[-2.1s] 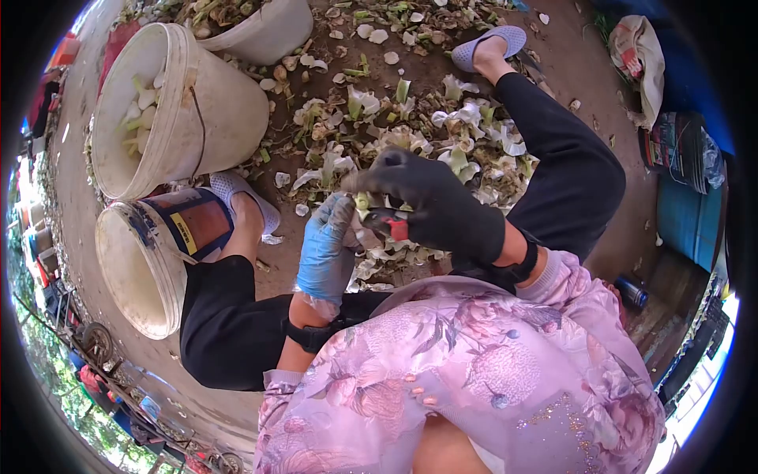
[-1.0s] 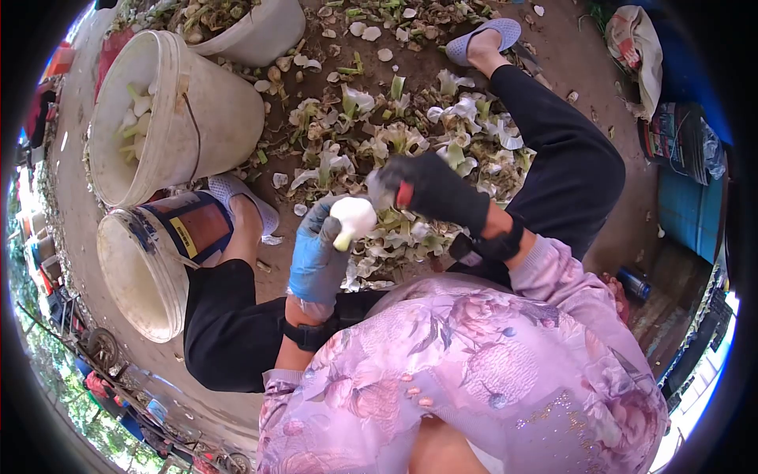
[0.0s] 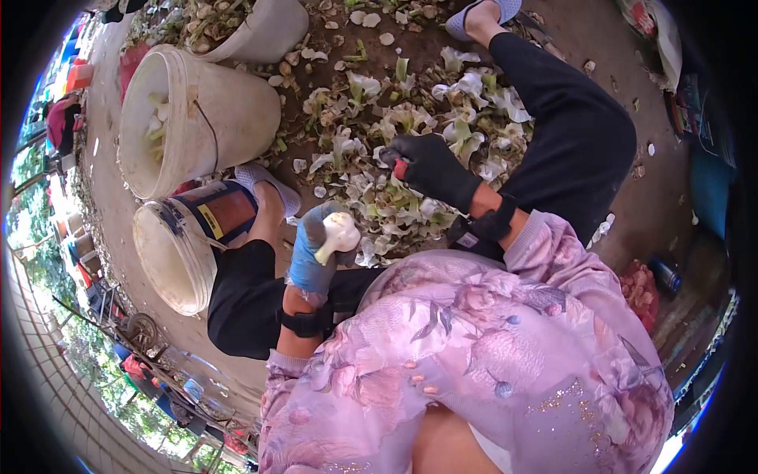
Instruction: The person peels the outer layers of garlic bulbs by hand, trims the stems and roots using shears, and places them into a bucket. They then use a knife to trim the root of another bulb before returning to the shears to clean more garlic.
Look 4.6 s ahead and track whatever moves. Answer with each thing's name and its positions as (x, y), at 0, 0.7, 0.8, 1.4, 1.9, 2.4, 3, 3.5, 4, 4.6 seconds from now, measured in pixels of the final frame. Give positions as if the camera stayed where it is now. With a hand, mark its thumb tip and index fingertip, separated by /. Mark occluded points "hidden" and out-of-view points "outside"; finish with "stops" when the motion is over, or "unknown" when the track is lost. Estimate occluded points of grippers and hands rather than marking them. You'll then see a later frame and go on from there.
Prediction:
small garlic bulb with green stem: hidden (326, 107) (327, 106) (349, 185) (346, 229) (341, 217) (331, 219) (314, 213) (299, 218) hidden
small red and black shears: (399, 168) (389, 176) (389, 161) (376, 181) (393, 210) (392, 218) (369, 229) (355, 224) (351, 221) (311, 13)
left hand: (303, 214)/(338, 207) (327, 120)/(323, 104) (333, 121)/(325, 109) (370, 191)/(349, 167) (327, 218)/(333, 195) (319, 204)/(330, 188) (322, 214)/(323, 195) (306, 207)/(311, 198) (262, 209)/(284, 199) (134, 156)/(123, 154)
right hand: (390, 172)/(390, 166) (386, 169)/(385, 164) (382, 155)/(382, 153) (356, 173)/(361, 170) (362, 217)/(356, 207) (370, 227)/(361, 221) (362, 222)/(367, 207) (349, 223)/(353, 204) (317, 218)/(322, 201) (292, 15)/outside

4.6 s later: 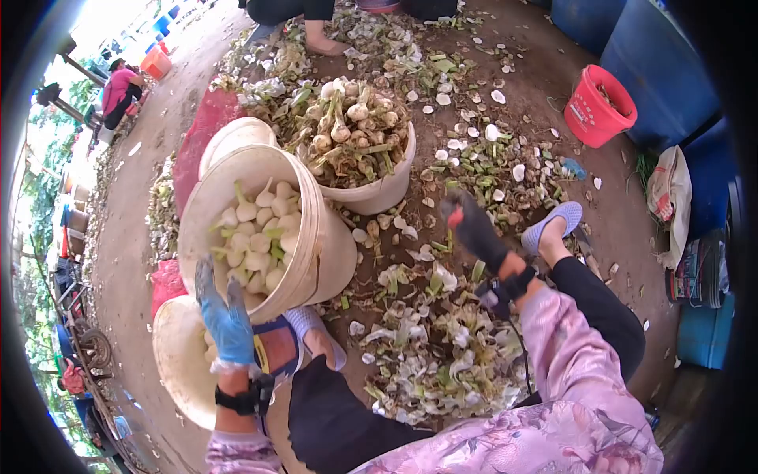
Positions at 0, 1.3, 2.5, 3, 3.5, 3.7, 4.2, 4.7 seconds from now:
large garlic bulb with stem: hidden (395, 216) (507, 432) (523, 401) (484, 368) (473, 372) (486, 406) (446, 441)
cleaver with wooden handle: (586, 251) (586, 251) (586, 251) (586, 251) (588, 248) (587, 257) (696, 328) (461, 470)
small red and black shears: (455, 217) (407, 217) (510, 463) (601, 284) (632, 311) (645, 324) (678, 363) (498, 463)
left hand: (232, 280)/(211, 260) (215, 300)/(217, 289) (502, 423)/(500, 401) (526, 408)/(520, 398) (495, 371)/(482, 356) (485, 377)/(472, 360) (497, 414)/(491, 389) (441, 442)/(446, 424)
right hand: (440, 211)/(448, 192) (404, 212)/(399, 200) (514, 451)/(528, 417) (606, 281)/(612, 273) (584, 270)/(592, 262) (583, 278)/(591, 275) (679, 349)/(674, 349) (493, 457)/(511, 442)

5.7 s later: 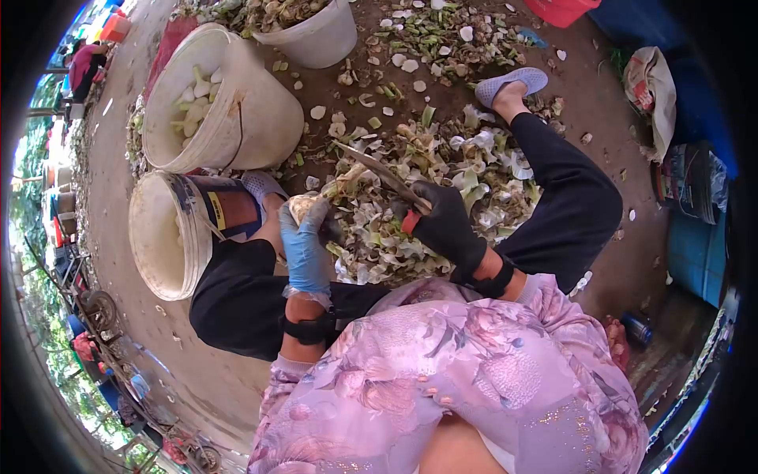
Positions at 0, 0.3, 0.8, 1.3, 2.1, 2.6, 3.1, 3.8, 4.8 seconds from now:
large garlic bulb with stem: (307, 209) (329, 209) (373, 209) (362, 209) (354, 221) (353, 227) (361, 220) (364, 231) (191, 199)
cleaver with wooden handle: (381, 174) (405, 161) (432, 146) stops
small red and black shears: (410, 222) (408, 216) (404, 208) (399, 207) (405, 215) (408, 219) (421, 223) (397, 242) (439, 231)
left hand: (327, 205)/(314, 198) (349, 210)/(335, 190) (388, 221)/(361, 191) (387, 224)/(355, 196) (373, 238)/(356, 199) (335, 202)/(367, 215) (332, 203)/(346, 195) (361, 227)/(360, 209) (179, 223)/(187, 210)
right hand: (396, 212)/(404, 202) (414, 206)/(428, 202) (387, 200)/(384, 202) (380, 201)/(386, 204) (382, 217)/(377, 212) (384, 224)/(368, 219) (396, 235)/(384, 230) (390, 236)/(396, 227) (419, 231)/(415, 223)

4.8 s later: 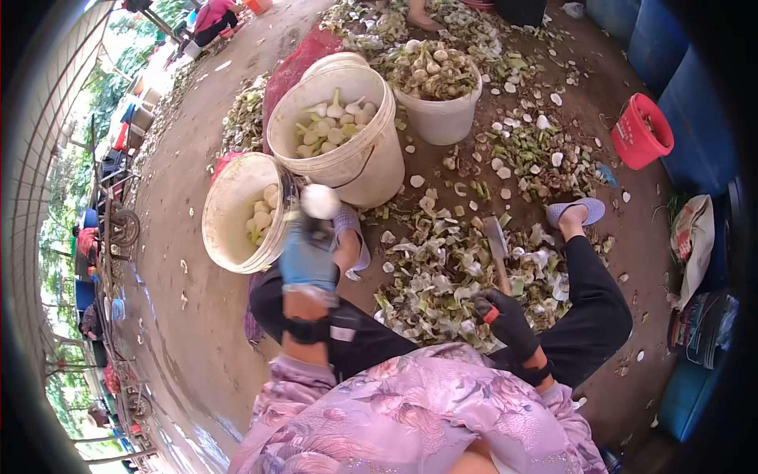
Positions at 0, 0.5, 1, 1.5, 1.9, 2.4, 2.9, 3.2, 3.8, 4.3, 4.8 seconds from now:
garlic bulb with dry brown stalk: (450, 161) (450, 161) (450, 161) (450, 161) (450, 161) (450, 161) (463, 179) (469, 232) (467, 286) (457, 294) (442, 265)
cleaver with wooden handle: (497, 246) (497, 246) (497, 246) (497, 246) (497, 246) (495, 236) (507, 254) (522, 214) (502, 261) (515, 281) (512, 269)
small red and black shears: (489, 314) (547, 308) hidden hidden hidden hidden hidden (513, 265) (498, 307) (497, 331) (500, 317)
left hand: (299, 213)/(310, 207) (229, 259)/(228, 256) outside/(190, 467) unknown
right hand: (475, 308)/(473, 302) (544, 283)/(544, 271) (604, 103)/(613, 54) unknown

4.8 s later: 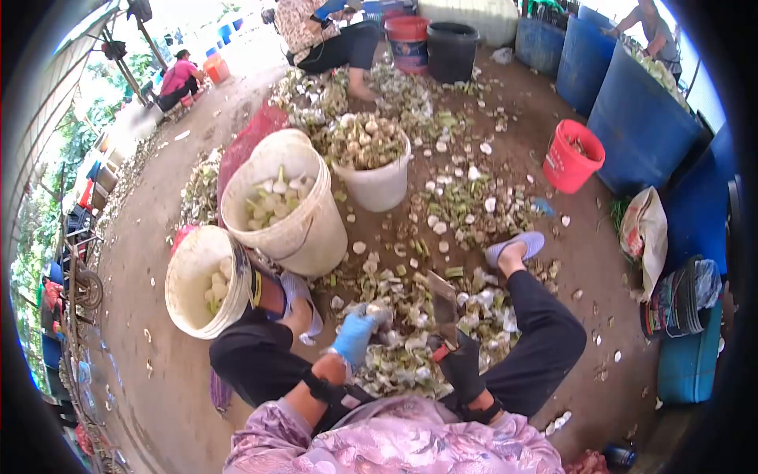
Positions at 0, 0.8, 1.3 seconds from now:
cleaver with wooden handle: (444, 308) (429, 300) (413, 301)
small red and black shears: (441, 352) (438, 326) (420, 318)
left hand: (388, 309)/(386, 309) (361, 304)/(384, 309) (402, 323)/(417, 319)
right hand: (430, 344)/(436, 337) (435, 321)/(441, 313) (414, 310)/(412, 319)

